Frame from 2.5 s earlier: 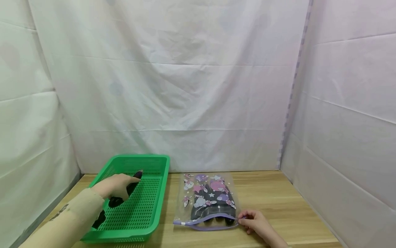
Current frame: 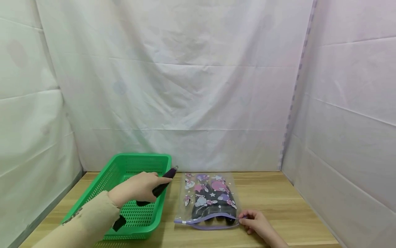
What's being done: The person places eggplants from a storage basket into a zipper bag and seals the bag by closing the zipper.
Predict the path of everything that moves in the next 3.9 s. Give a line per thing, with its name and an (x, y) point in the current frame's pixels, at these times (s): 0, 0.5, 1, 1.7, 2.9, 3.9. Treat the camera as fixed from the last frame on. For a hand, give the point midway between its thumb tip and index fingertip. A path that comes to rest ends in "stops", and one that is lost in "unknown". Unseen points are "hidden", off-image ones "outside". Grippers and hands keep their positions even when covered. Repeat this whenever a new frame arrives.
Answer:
dark purple eggplant: (157, 187) (170, 191) (183, 199) (202, 221) (201, 238) (201, 234)
left hand: (162, 190) (175, 194) (188, 203) (205, 229) outside outside

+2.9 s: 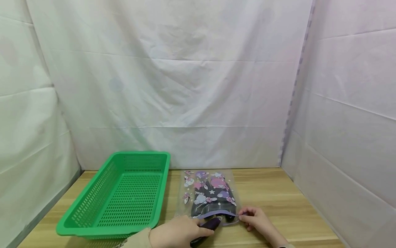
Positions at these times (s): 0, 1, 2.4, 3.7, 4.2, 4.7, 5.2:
dark purple eggplant: (200, 236) (201, 233) (204, 230) (209, 227) (210, 226) stops
left hand: outside (208, 247) (213, 247) (212, 240) (212, 235) (216, 233) (217, 244)

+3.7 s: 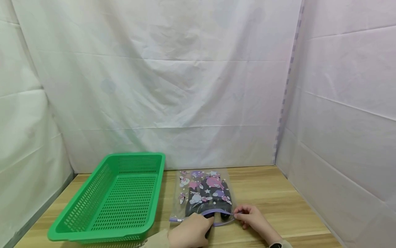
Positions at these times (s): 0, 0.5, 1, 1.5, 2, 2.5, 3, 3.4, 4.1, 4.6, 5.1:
dark purple eggplant: (205, 227) (206, 225) (207, 225) (208, 224) (210, 223) (213, 220) hidden hidden hidden hidden hidden
left hand: (208, 239) (208, 234) (212, 232) (213, 243) (211, 241) (212, 235) (216, 222) (215, 214) (214, 206) (214, 206) (205, 210)

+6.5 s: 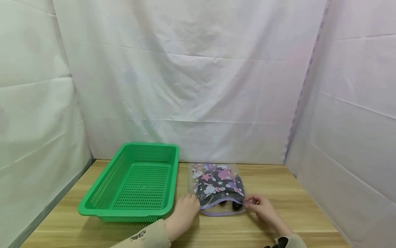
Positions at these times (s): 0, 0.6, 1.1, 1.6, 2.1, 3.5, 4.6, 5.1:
right hand: (246, 205) (207, 205) (201, 205) stops

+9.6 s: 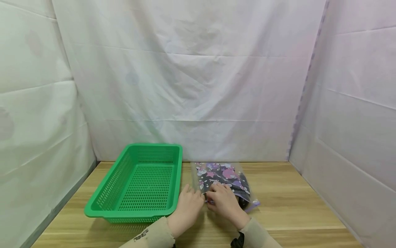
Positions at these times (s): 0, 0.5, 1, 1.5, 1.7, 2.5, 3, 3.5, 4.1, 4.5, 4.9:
right hand: (208, 204) (211, 204) (212, 204) (213, 204) (214, 204) (216, 204) (216, 204) stops

